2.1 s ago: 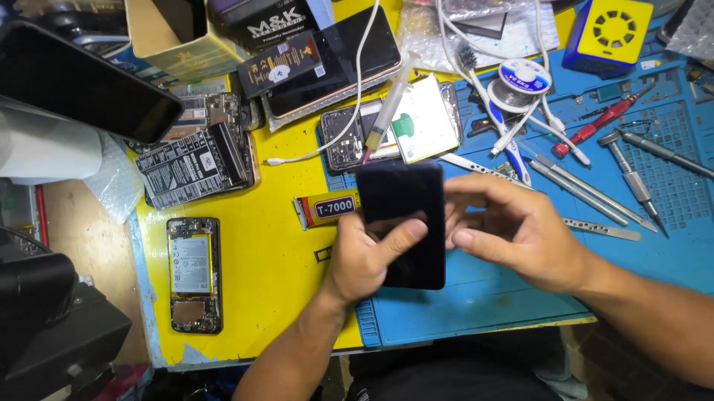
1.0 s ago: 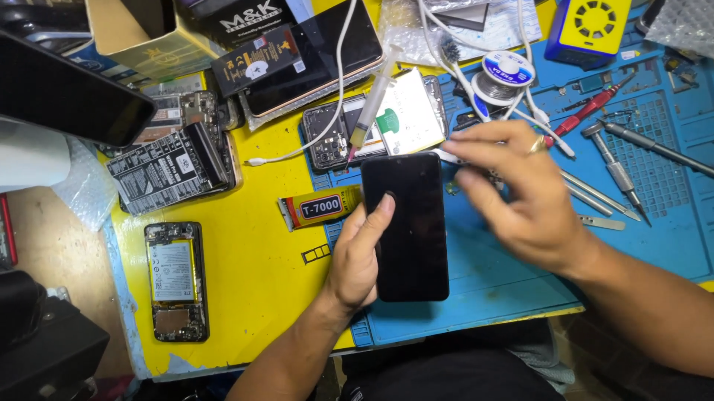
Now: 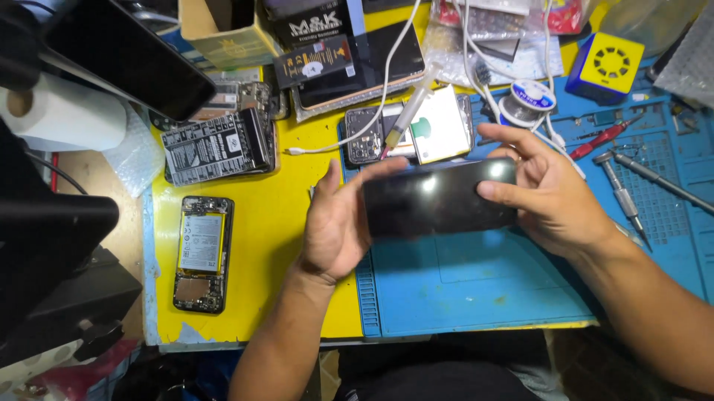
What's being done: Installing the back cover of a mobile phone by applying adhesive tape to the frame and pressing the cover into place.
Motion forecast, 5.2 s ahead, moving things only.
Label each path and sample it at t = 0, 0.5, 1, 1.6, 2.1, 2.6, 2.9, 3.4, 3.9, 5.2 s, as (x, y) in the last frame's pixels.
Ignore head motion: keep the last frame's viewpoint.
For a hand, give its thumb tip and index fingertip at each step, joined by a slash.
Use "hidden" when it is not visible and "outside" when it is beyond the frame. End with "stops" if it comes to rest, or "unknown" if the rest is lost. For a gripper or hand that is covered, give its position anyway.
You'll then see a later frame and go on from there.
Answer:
black smartphone: (440, 198) (452, 211) (471, 223) (466, 222) (466, 224) (458, 222) (449, 243) (428, 248) (427, 248) (425, 239)
left hand: (335, 163)/(404, 162) (421, 226)/(420, 199) (451, 239)/(446, 212) (446, 224)/(451, 204) (452, 228)/(454, 208) (466, 240)/(461, 209) (434, 284)/(446, 244) (448, 217)/(443, 201) (435, 201)/(437, 175) (435, 189)/(426, 179)
right hand: (484, 191)/(480, 131) (466, 242)/(459, 208) (483, 239)/(476, 211) (485, 238)/(477, 213) (486, 237)/(479, 218) (487, 217)/(481, 193) (498, 189)/(483, 172) (478, 192)/(464, 205) (499, 197)/(482, 189) outside

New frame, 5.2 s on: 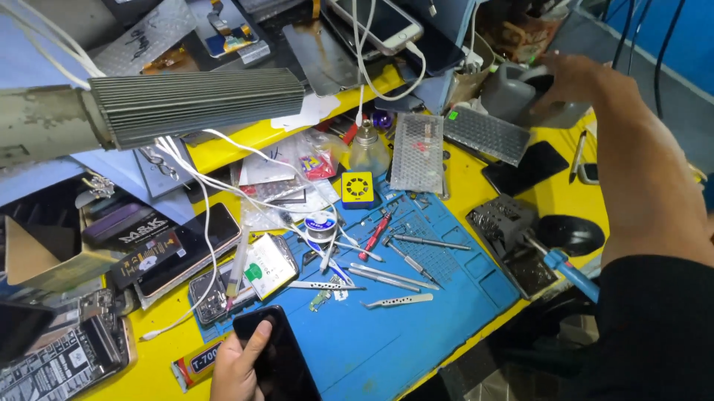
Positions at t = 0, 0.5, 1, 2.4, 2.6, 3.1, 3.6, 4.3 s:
black smartphone: (279, 362) (266, 357) (203, 374) outside outside outside outside outside
gray tape dispenser: (533, 96) (507, 143) (462, 228) (425, 284) stops
left hand: (269, 317)/(267, 309) (252, 319)/(254, 302) (179, 344)/(188, 340) (264, 389)/(272, 372) outside/(286, 390) outside outside/(281, 391) outside/(282, 392)

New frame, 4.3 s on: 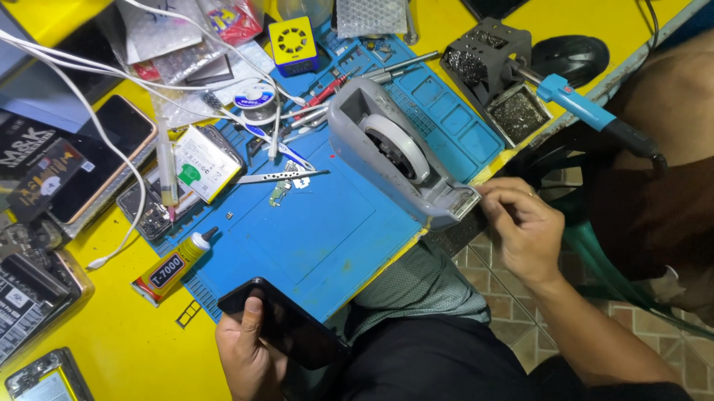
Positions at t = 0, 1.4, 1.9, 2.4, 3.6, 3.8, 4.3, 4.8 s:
black smartphone: (283, 324) (296, 341) (320, 356) (334, 348) (247, 357) (249, 356) (254, 355) (267, 375)
left hand: (252, 297)/(258, 288) (269, 315)/(275, 303) (303, 321)/(300, 311) (319, 313)/(315, 305) (260, 345)/(258, 340) (267, 347)/(261, 342) (275, 343)/(264, 347) (265, 347)/(272, 341)
right hand: (484, 204)/(482, 205) (458, 202)/(461, 198) (479, 218)/(482, 215) (474, 209)/(473, 206) (288, 342)/(292, 341) (285, 342)/(290, 343) stops

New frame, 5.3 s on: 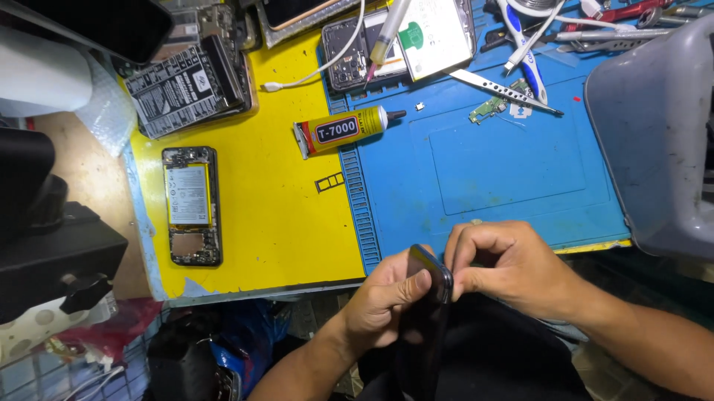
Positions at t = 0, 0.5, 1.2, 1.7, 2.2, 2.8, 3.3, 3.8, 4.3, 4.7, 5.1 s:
black smartphone: (426, 317) (424, 329) (426, 279) (443, 279) (451, 278) (463, 283) (483, 283) (473, 279) (455, 276) (455, 275) (449, 290)
left hand: (428, 271)/(434, 277) (426, 278)/(441, 301) (414, 241)/(425, 244) (443, 258)/(438, 241) (451, 259)/(445, 237) (471, 267)/(460, 245) (510, 284)/(491, 250) (499, 288)/(487, 257) (485, 295)/(467, 253) (484, 288)/(470, 253) (463, 280)/(463, 255)
right hand: (441, 285)/(457, 285) (437, 286)/(439, 264) outside outside outside outside (701, 307)/(700, 312) (518, 305)/(521, 312) (495, 301)/(502, 307) (495, 304)/(498, 307) (488, 298)/(491, 305)

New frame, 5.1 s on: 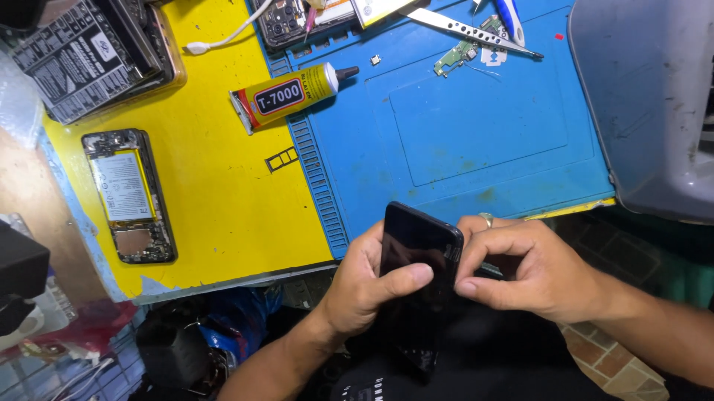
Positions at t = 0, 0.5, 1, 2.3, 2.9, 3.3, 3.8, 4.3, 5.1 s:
black smartphone: (416, 281) (410, 303) (395, 307) (433, 242) (436, 249) (440, 242) (448, 239) (429, 247) (413, 244)
left hand: (428, 270)/(432, 237) (402, 263)/(431, 265) (387, 249)/(413, 282) (446, 263)/(434, 200) (454, 275)/(437, 225) (465, 279)/(436, 219) (482, 286)/(455, 203) (456, 300)/(435, 215) (444, 296)/(420, 217)
right hand: (458, 287)/(462, 292) (423, 289)/(429, 286) (405, 289)/(422, 257) outside outside outside (676, 264)/(673, 265) (488, 302)/(494, 309) (463, 301)/(469, 305)

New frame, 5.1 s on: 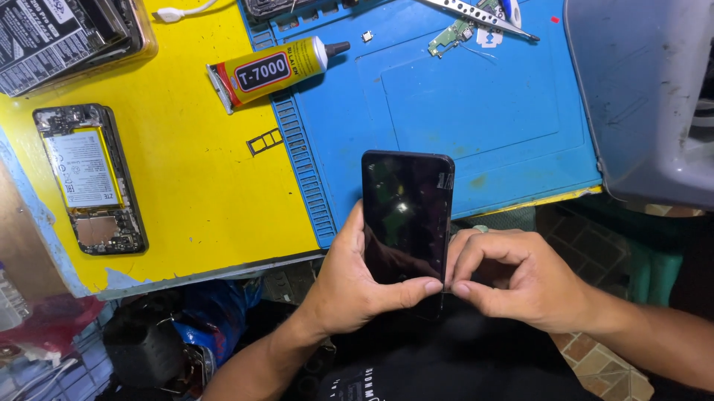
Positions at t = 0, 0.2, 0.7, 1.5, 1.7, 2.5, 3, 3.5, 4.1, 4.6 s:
black smartphone: (405, 232) (407, 234) (400, 246) (424, 245) (401, 238) (388, 252) (388, 252) (399, 239) (431, 242) (430, 235)
left hand: (437, 285)/(411, 204) (428, 265)/(413, 208) (395, 239)/(403, 223) (419, 289)/(395, 239) (333, 238)/(345, 173) (325, 239)/(388, 213) (324, 227)/(396, 207) (402, 239)/(400, 225) (445, 246)/(437, 221) (451, 248)/(426, 241)
right hand: (454, 290)/(460, 294) (454, 294)/(458, 298) (422, 309)/(426, 305) (469, 234)/(428, 221) (458, 231)/(457, 202) (422, 300)/(390, 255) (420, 365)/(374, 324) outside outside outside

